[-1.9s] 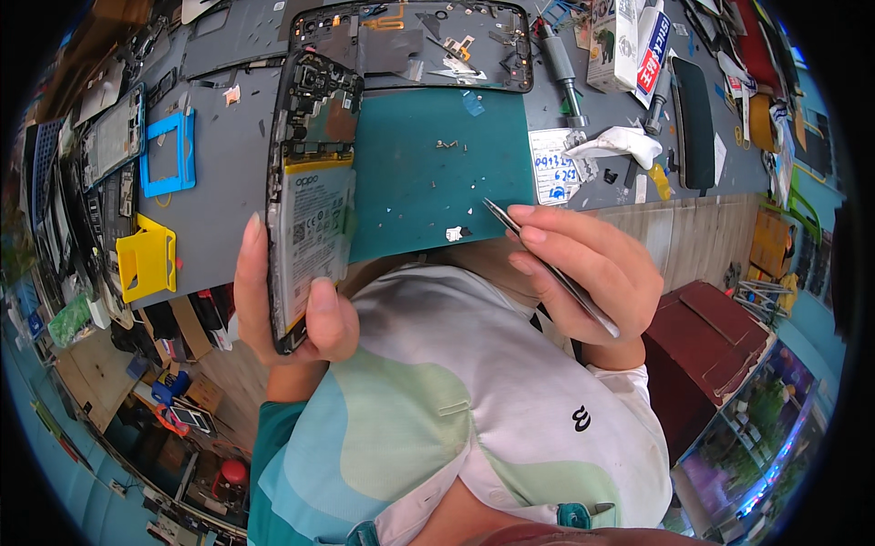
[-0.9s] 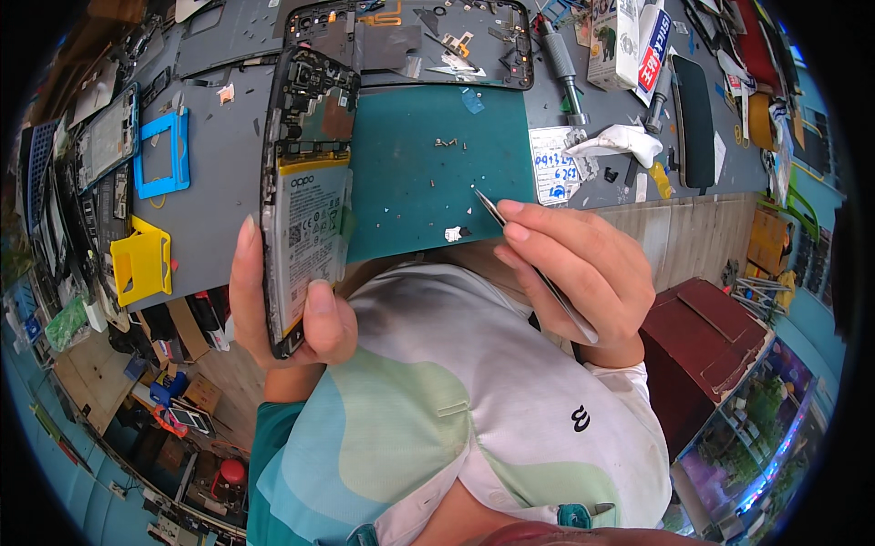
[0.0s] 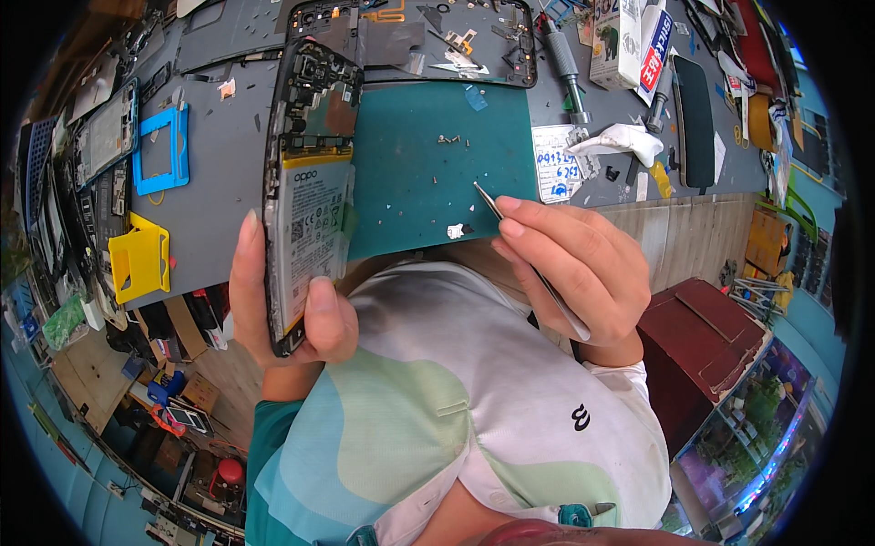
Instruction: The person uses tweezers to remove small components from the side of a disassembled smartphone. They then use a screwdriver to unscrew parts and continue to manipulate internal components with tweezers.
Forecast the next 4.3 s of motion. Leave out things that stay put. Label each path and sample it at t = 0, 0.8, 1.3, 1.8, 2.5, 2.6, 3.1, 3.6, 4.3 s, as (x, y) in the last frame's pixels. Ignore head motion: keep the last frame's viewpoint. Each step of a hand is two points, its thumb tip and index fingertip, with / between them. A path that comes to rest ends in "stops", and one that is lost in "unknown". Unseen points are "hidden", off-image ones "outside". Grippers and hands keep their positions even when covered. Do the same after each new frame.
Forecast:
opened smartphone with exposed OPPO battery: (310, 182) (312, 179) (331, 190) (321, 202) (344, 170) stops
metal tweezers: (535, 265) (551, 255) (561, 203) (486, 155) (477, 174) (478, 175) (477, 182) stops
right hand: (506, 236)/(518, 218) (518, 236)/(531, 211) (560, 203)/(541, 176) (476, 147)/(462, 123) (457, 164)/(451, 137) (456, 166)/(449, 144) (450, 174)/(443, 154) stops

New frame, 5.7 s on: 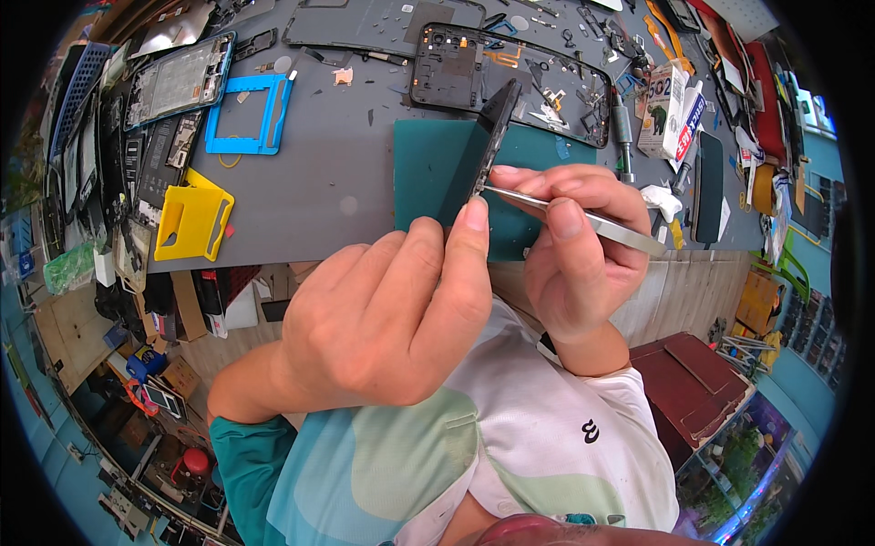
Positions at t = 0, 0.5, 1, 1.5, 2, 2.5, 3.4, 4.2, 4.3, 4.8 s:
opened smartphone with exposed OPPO battery: (469, 180) (469, 180) (469, 180) (469, 180) (470, 181) (470, 180) (469, 180) (476, 184) (469, 180) (441, 187)
metal tweezers: (577, 216) (577, 216) (577, 216) (577, 216) (577, 216) (578, 217) (578, 216) (681, 244) (684, 252) (619, 271)
right hand: (554, 212)/(567, 190) (554, 210)/(565, 189) (555, 209)/(565, 191) (552, 210)/(561, 189) (557, 211)/(567, 190) (556, 211)/(565, 190) (556, 211)/(565, 189) (694, 255)/(687, 217) (689, 255)/(689, 226) (589, 265)/(604, 248)

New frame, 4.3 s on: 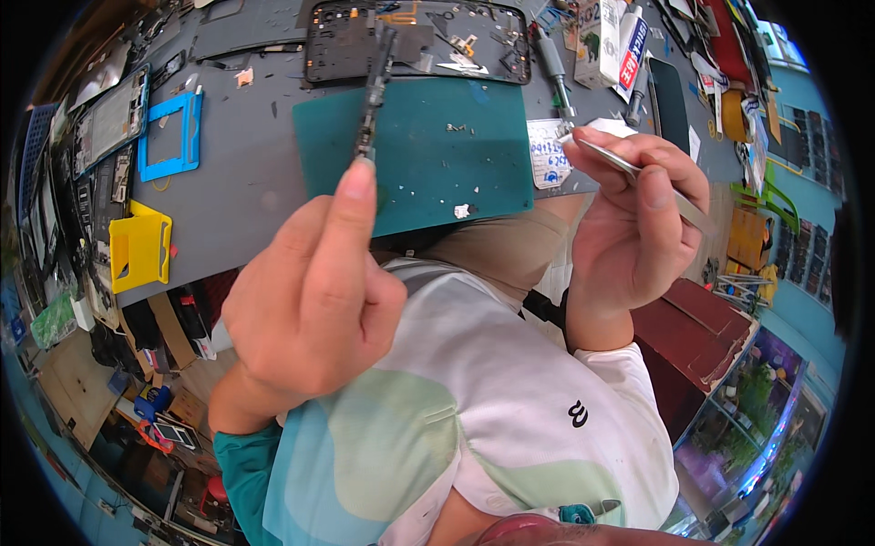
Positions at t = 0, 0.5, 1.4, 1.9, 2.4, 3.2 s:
opened smartphone with exposed OPPO battery: (365, 147) (340, 162) (340, 161) (349, 157) (368, 181) (375, 220)
metal tweezers: (641, 179) (575, 218) (572, 210) (617, 192) (623, 100) (537, 234)
left hand: (336, 247)/(347, 180) (320, 236)/(299, 187) (327, 234)/(295, 178) (328, 233)/(318, 175) (307, 257)/(337, 215) (342, 254)/(381, 244)
right hand: (648, 181)/(640, 147) (540, 217)/(552, 195) (544, 208)/(549, 188) (608, 191)/(599, 157) (640, 141)/(590, 44) (493, 251)/(495, 218)

